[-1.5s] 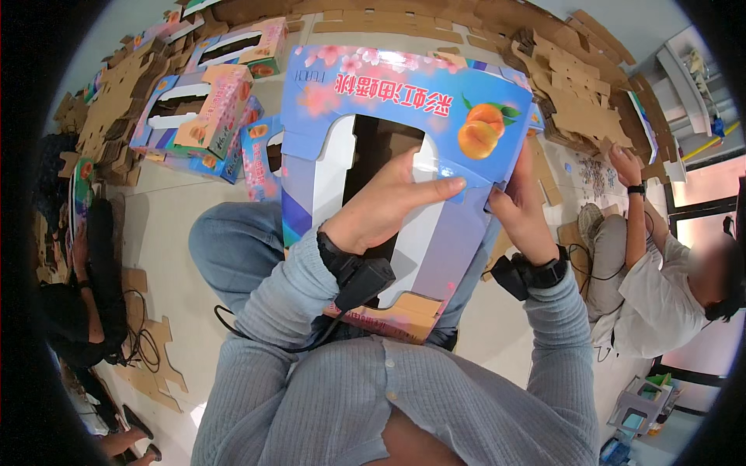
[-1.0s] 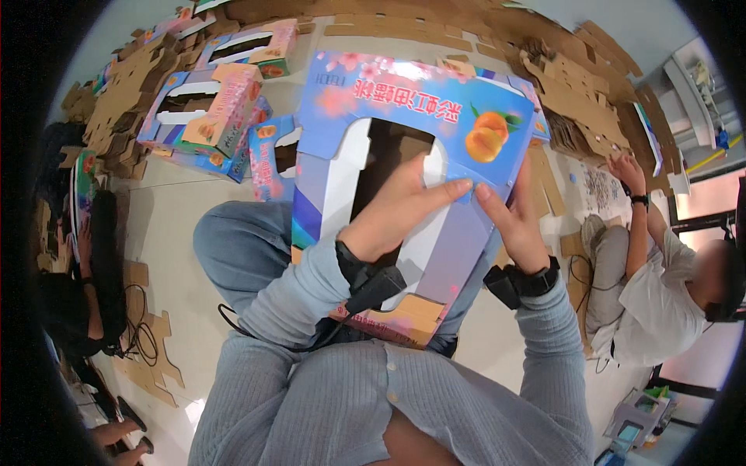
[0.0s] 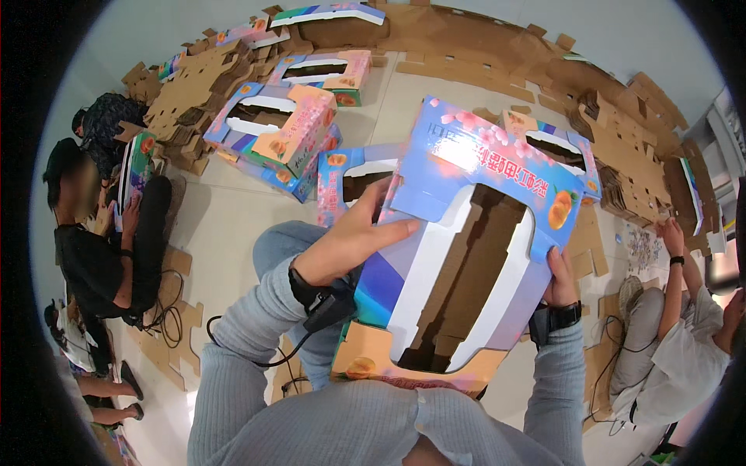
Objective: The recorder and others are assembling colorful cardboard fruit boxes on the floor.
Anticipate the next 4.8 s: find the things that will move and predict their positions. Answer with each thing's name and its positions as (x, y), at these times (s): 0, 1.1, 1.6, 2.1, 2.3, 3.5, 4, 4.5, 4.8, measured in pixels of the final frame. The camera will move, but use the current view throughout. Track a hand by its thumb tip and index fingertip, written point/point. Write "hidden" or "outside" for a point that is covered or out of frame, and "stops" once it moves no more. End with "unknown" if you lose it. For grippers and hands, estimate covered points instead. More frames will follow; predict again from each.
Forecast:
colorful peach-print cardboard box: (464, 256) (411, 190) (386, 178) (397, 189) (369, 231) (364, 238) (370, 237) (369, 243) (368, 245)
left hand: (412, 227)/(406, 186) (348, 209)/(358, 204) (360, 240)/(367, 218) (384, 341)/(395, 310) (344, 394)/(372, 344) (436, 277)/(441, 258) (435, 289)/(444, 273) (439, 267)/(447, 254) (443, 269)/(454, 248)
right hand: (555, 246)/(544, 226) (539, 290)/(543, 263) (474, 285)/(467, 263) (510, 276)/(493, 258) (501, 278)/(486, 258) (455, 290)/(466, 249) (450, 302)/(462, 255) (440, 291)/(454, 253) (451, 291)/(459, 257)

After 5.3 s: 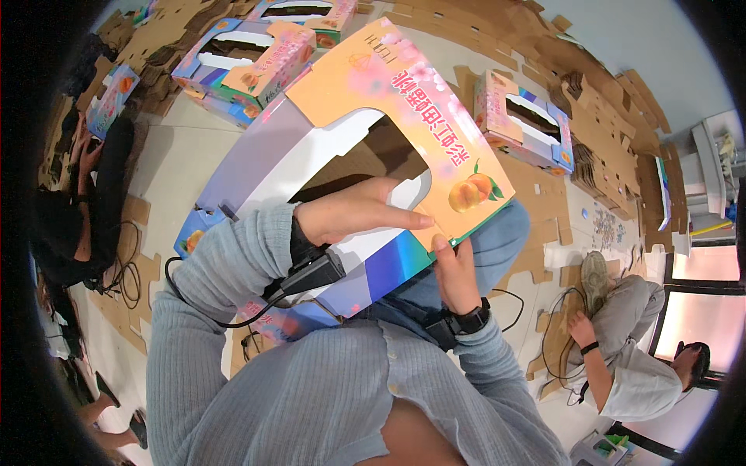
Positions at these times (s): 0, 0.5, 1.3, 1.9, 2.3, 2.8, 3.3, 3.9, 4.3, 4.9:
colorful peach-print cardboard box: (347, 177) (348, 180) (348, 197) (383, 185) (503, 167) (590, 185) (551, 206) (529, 192) (542, 152) (542, 152)
colorful peach-print cardboard box: (525, 122) (525, 122) (525, 122) (525, 122) (525, 122) (525, 122) (525, 122) (525, 122) (525, 122) (515, 108)
left hand: (430, 222)/(437, 203) (435, 229)/(439, 212) (436, 250)/(446, 233) (438, 232)/(429, 188) (449, 259)/(497, 145) (328, 98)/(338, 83) (347, 115)/(350, 110) (358, 133)/(361, 132) (359, 145)/(366, 143) (366, 152)/(372, 150)
right hand: (434, 236)/(440, 211) (439, 247)/(440, 214) (442, 257)/(432, 230) (450, 240)/(442, 220) (556, 225)/(540, 204) (607, 261)/(593, 247) (573, 263)/(558, 255) (559, 241)/(542, 236) (525, 149)/(543, 147) (471, 131)/(497, 119)

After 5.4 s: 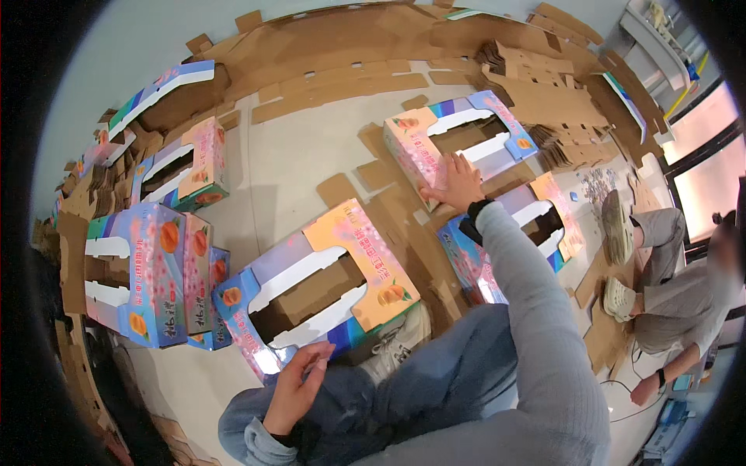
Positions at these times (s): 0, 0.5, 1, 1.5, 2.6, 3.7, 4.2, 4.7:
colorful peach-print cardboard box: (525, 235) (518, 248) (509, 236) (507, 225) stops
colorful peach-print cardboard box: (131, 274) (131, 274) (131, 274) (131, 274) (130, 272) (257, 461) outside (379, 434)
left hand: (324, 363)/(328, 348) (327, 367)/(333, 350) (325, 360)/(331, 346) (319, 360)/(324, 347) (156, 334)/(127, 273) outside/(315, 461) outside/(303, 445) (317, 400)/(291, 343)
right hand: (428, 190)/(451, 156) (547, 260)/(572, 264) (517, 253)/(518, 253) (520, 244)/(523, 244) (498, 326)/(499, 302) outside/(393, 406) (483, 439)/(459, 383) (547, 365)/(519, 321)

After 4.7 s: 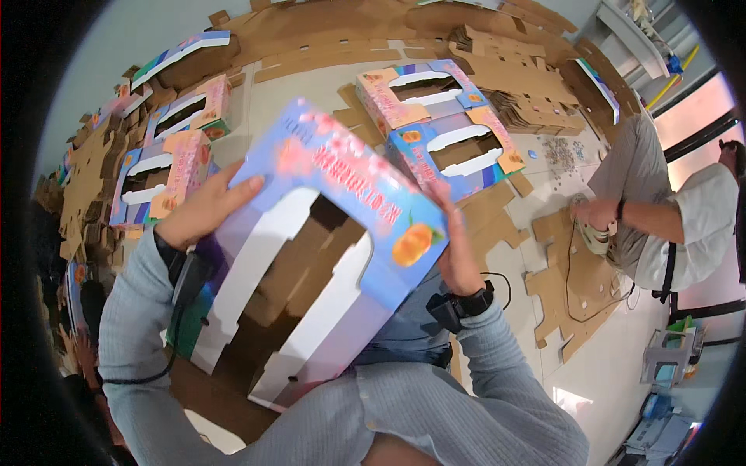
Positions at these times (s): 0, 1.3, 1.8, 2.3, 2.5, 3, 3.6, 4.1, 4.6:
colorful peach-print cardboard box: (305, 262) (290, 166) (293, 163) (285, 167) (290, 168) (291, 172) (299, 165) (299, 163) (265, 171)
left hand: (261, 185)/(257, 174) (211, 156)/(225, 160) (236, 162)/(232, 166) (304, 220)/(286, 206) (304, 225)/(271, 214) (300, 222)/(287, 215) (301, 248)/(295, 232) (251, 198)/(264, 203) (279, 211)/(288, 206)
right hand: (454, 207)/(434, 186) (387, 161)/(401, 140) (364, 164)/(379, 151) (351, 168)/(369, 146) (347, 172)/(371, 155) (358, 181)/(364, 176) (279, 233)/(311, 179) (291, 235)/(318, 180) (318, 224)/(311, 164)

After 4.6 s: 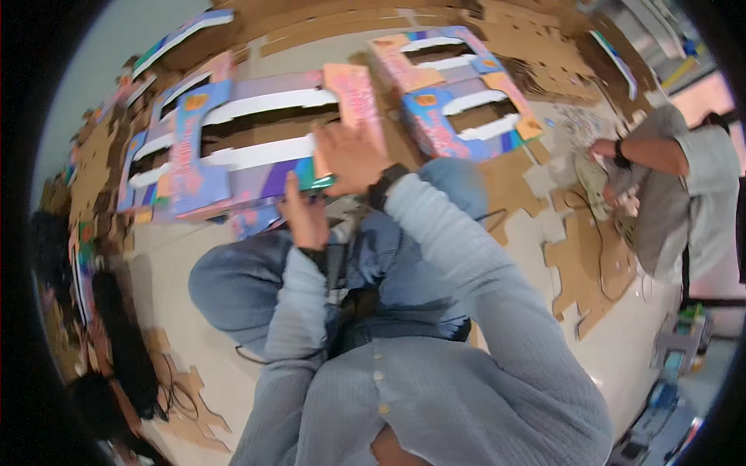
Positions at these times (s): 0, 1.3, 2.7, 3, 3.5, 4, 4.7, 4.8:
colorful peach-print cardboard box: (274, 137) (295, 152) (310, 143) (310, 145) (304, 142) (303, 147) stops
left hand: (290, 177)/(299, 172) (312, 206)/(294, 165) (294, 138)/(285, 111) (290, 133)/(285, 109) (288, 189)/(271, 154) (287, 215)/(265, 177) (291, 210)/(270, 178) (291, 207)/(268, 174)
right hand: (331, 189)/(322, 128) (348, 199)/(336, 148) (324, 188)/(307, 158) (323, 183)/(310, 166) (323, 198)/(305, 156) (346, 198)/(341, 157) (349, 193)/(337, 154) (347, 193)/(336, 153)

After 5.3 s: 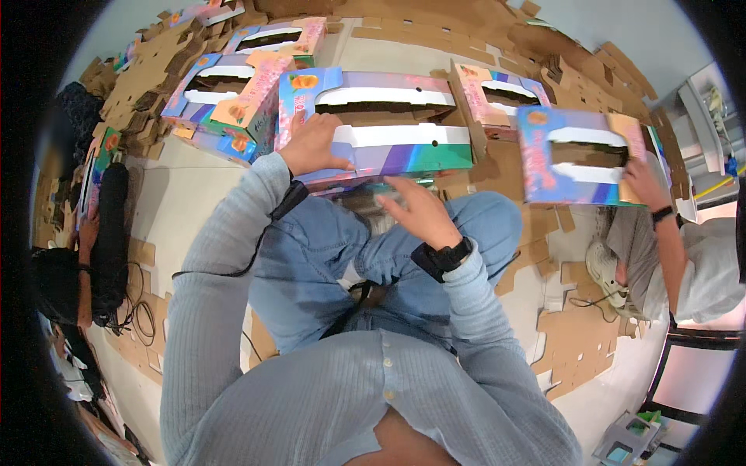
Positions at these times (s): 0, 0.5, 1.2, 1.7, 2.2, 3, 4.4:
colorful peach-print cardboard box: (379, 126) (408, 115) (390, 129) (386, 131) (383, 132) (411, 171) (410, 196)
left hand: (346, 170)/(340, 127) (404, 172)/(384, 145) (343, 147)/(308, 113) (342, 153)/(312, 117) (337, 161)/(302, 120) (317, 223)/(324, 195) (334, 80)/(344, 74)
right hand: (382, 201)/(392, 179) (416, 172)/(440, 165) (409, 179)/(445, 157) unknown

